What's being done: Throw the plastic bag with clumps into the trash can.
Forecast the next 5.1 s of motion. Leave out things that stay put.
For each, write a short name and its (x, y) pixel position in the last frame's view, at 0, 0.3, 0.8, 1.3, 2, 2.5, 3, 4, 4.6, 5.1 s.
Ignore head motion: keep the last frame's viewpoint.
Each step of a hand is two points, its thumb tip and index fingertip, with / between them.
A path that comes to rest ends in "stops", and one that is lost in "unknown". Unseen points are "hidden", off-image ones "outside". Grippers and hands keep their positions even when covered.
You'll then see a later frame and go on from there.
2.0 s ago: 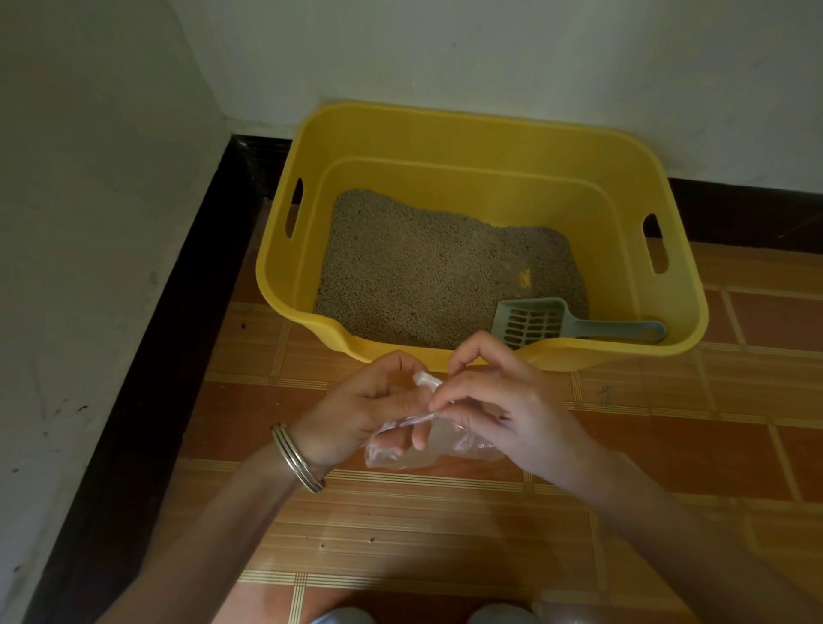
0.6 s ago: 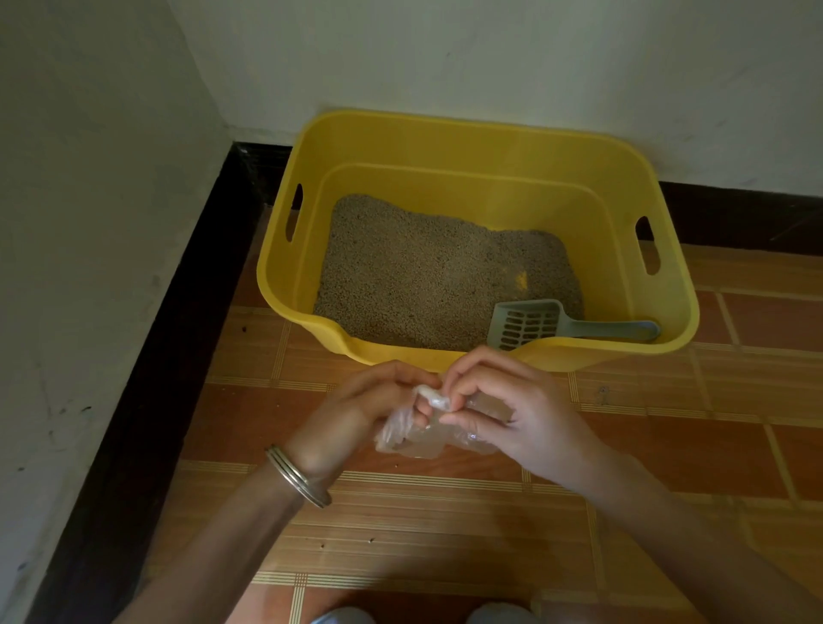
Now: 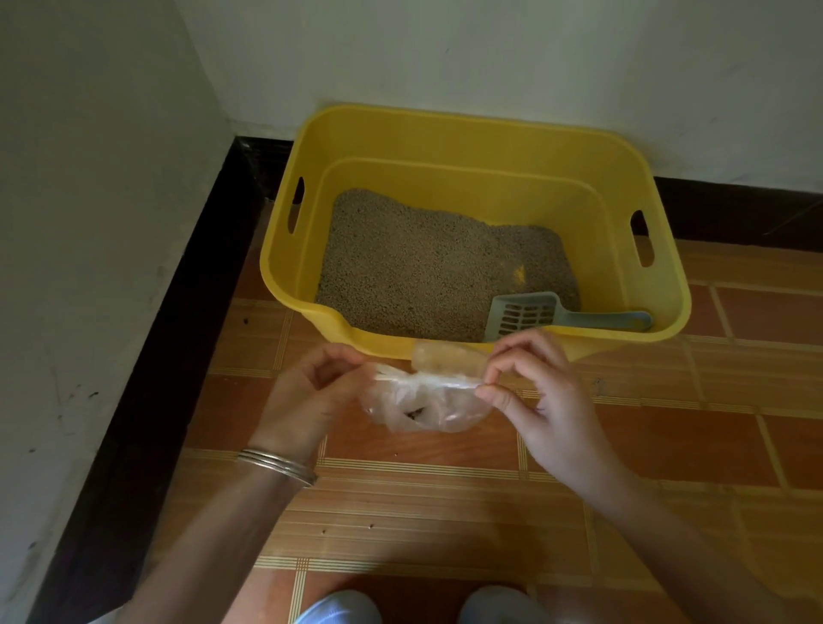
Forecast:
small clear plastic bag of litter clumps: (427, 392) (424, 394) (414, 394) (435, 396) (438, 405) (518, 326) outside hidden hidden hidden
left hand: (380, 376)/(365, 363) (329, 383)/(309, 391) (351, 360)/(334, 360) (423, 378)/(410, 358) (438, 368)/(421, 350) (417, 218)/(400, 165) outside unknown
right hand: (475, 382)/(483, 383) (512, 405)/(518, 412) (502, 391)/(512, 388) (434, 373)/(442, 362) (426, 377)/(424, 361) (501, 253)/(501, 247) outside unknown

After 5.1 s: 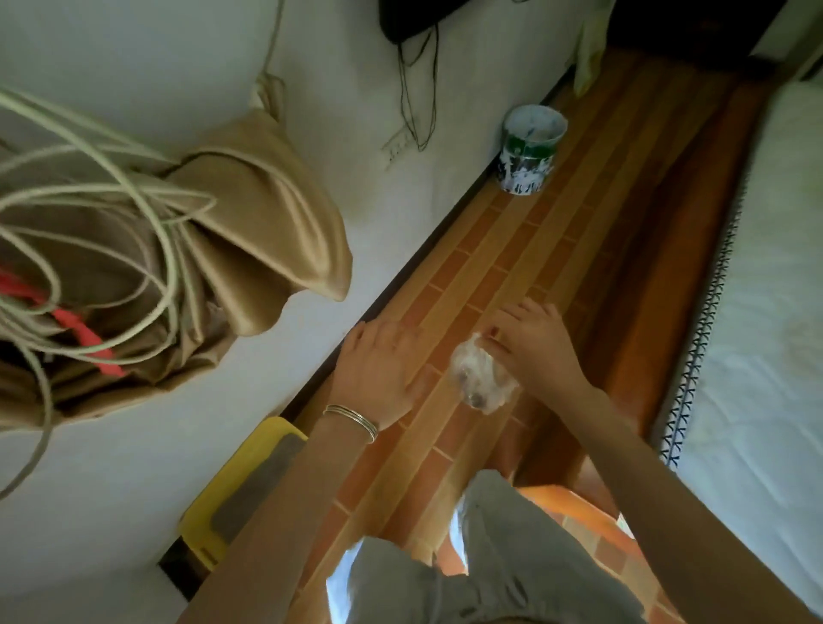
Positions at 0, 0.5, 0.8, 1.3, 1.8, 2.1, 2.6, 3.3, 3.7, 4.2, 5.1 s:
small clear plastic bag of litter clumps: (481, 374) (606, 239) (616, 180) (620, 61) (660, 31) outside outside outside outside outside outside
left hand: (427, 365)/(412, 341) (540, 245)/(521, 239) (559, 180)/(548, 173) (567, 88)/(561, 87) (614, 43)/(602, 49) (622, 27)/(607, 35) (617, 4)/(605, 13) outside outside outside/(570, 7) outside
right hand: (481, 340)/(484, 333) (591, 235)/(599, 233) (604, 174)/(612, 172) (619, 86)/(624, 83) (647, 43)/(652, 44) (663, 9)/(667, 10) outside outside outside outside outside

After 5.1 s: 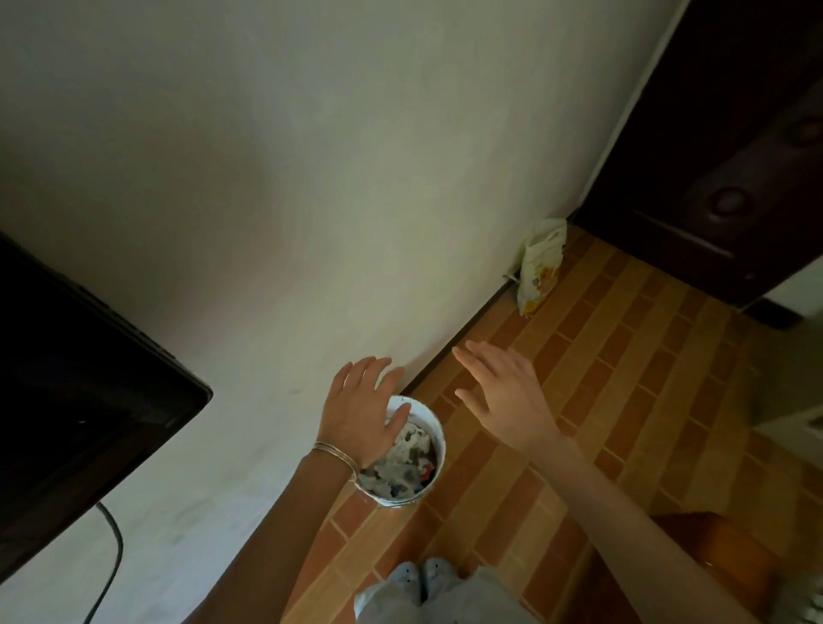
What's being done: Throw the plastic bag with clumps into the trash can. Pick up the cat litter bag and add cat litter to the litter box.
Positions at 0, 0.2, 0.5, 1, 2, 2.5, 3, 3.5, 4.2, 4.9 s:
left hand: (405, 401)/(396, 377) (433, 387)/(423, 360) (489, 384)/(480, 357) (649, 328)/(629, 308) (704, 168)/(684, 163) (710, 145)/(690, 142) (704, 137)/(679, 138) (647, 132)/(624, 136) (576, 217)/(562, 206) (535, 245)/(530, 246)
right hand: (460, 387)/(460, 349) (490, 380)/(494, 338) (547, 385)/(553, 340) (696, 335)/(698, 293) (753, 176)/(758, 145) (752, 144)/(750, 118) (741, 127)/(730, 105) (673, 121)/(659, 103) (598, 192)/(581, 178) (562, 229)/(559, 226)

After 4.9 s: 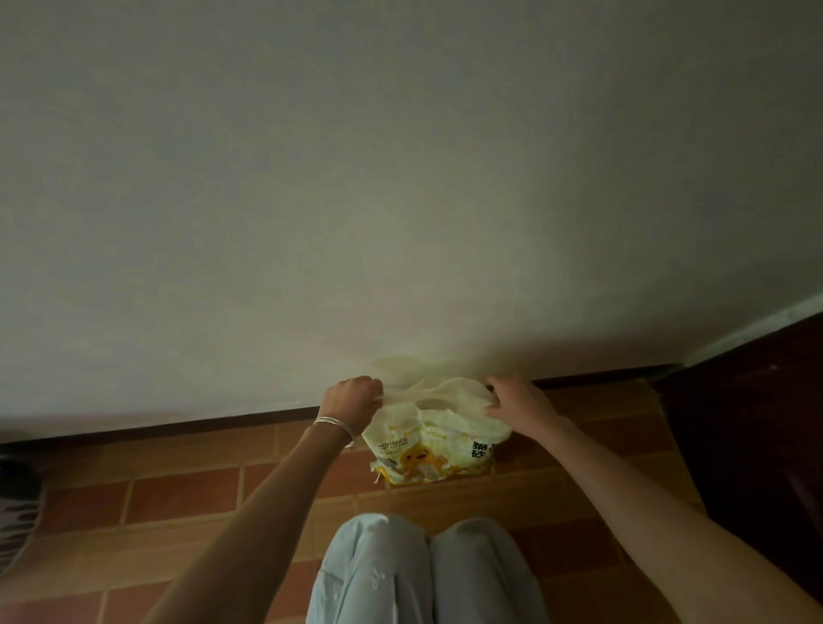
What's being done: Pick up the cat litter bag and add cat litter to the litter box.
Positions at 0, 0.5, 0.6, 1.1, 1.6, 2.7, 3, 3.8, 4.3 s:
yellow and white cat litter bag: (433, 431) (429, 407) (428, 401) (285, 339) hidden hidden hidden hidden hidden
left hand: (380, 395)/(379, 387) (313, 397)/(311, 390) (276, 409)/(267, 398) unknown
right hand: (483, 407)/(491, 392) (517, 371)/(540, 373) (540, 345)/(564, 349) unknown

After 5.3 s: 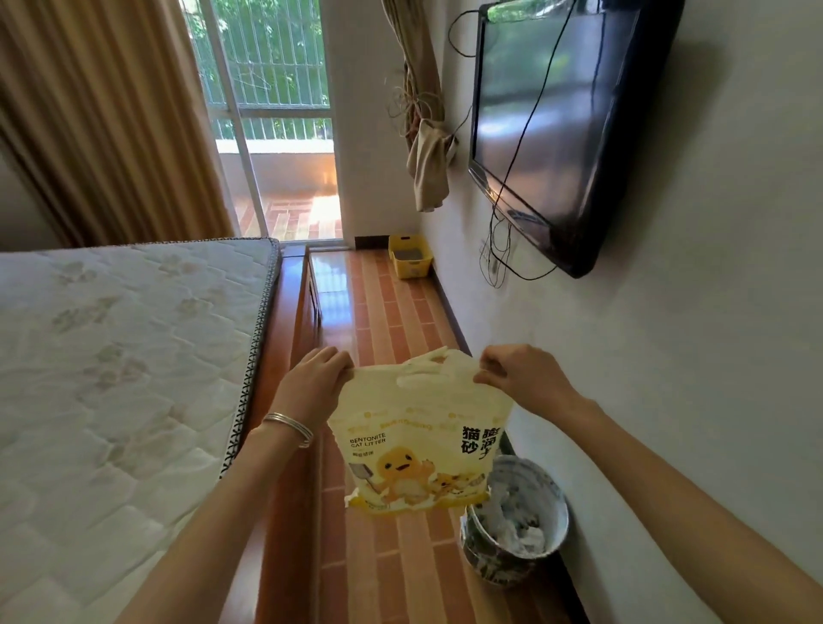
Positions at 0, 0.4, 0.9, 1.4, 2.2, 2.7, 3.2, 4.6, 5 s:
yellow and white cat litter bag: (418, 434) (394, 373) (353, 320) (348, 268) (373, 222) (361, 202) (346, 190) (353, 154) (344, 151)
left hand: (348, 373)/(345, 374) (330, 330)/(327, 332) (305, 266)/(301, 265) (307, 242)/(302, 240) (334, 200)/(333, 197) (328, 183)/(326, 181) (320, 164)/(318, 165) (331, 142)/(331, 145) (324, 136)/(324, 138)
right hand: (472, 374)/(488, 371) (438, 323)/(450, 320) (392, 264)/(403, 263) (384, 241)/(394, 241) (399, 192)/(406, 192) (385, 175)/(390, 175) (369, 161)/(374, 162) (369, 141)/(373, 142) (360, 134)/(364, 136)

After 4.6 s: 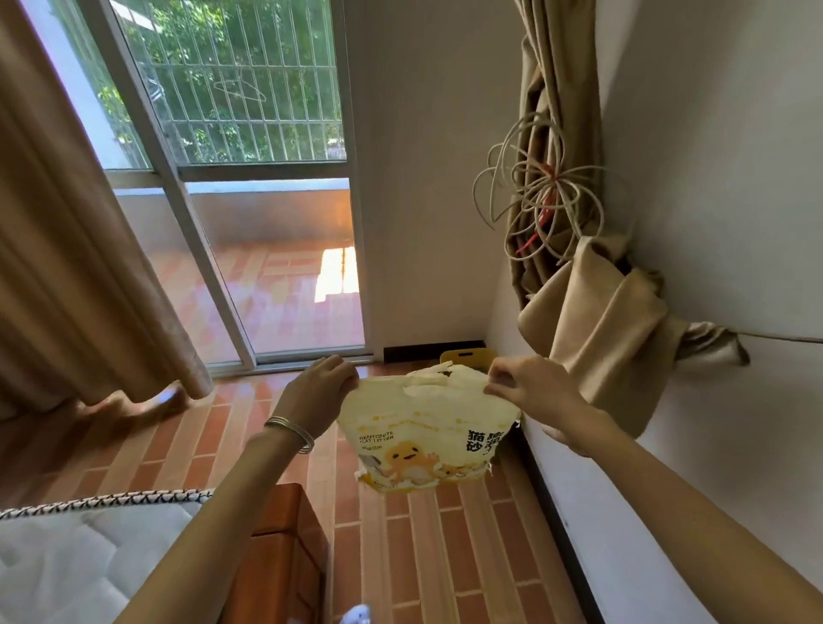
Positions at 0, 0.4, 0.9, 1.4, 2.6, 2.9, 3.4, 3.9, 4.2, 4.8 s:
yellow and white cat litter bag: (426, 430) (389, 371) (366, 321) (382, 277) (389, 244) (389, 253) (401, 323) (417, 369) (425, 375) (437, 390)
left hand: (352, 377)/(350, 384) (332, 313)/(332, 316) (327, 274)/(327, 278) (348, 247)/(348, 249) (388, 220)/(388, 227) (392, 230)/(392, 236) (406, 303)/(406, 305) (425, 345)/(426, 348) (433, 351)/(441, 336) (405, 394)/(417, 380)
right hand: (481, 385)/(491, 384) (436, 320)/(446, 321) (409, 285)/(418, 288) (416, 254)/(423, 256) (413, 247)/(416, 250) (413, 258)/(416, 262) (414, 332)/(415, 334) (432, 377)/(434, 380) (443, 379)/(466, 381) (415, 413)/(435, 417)

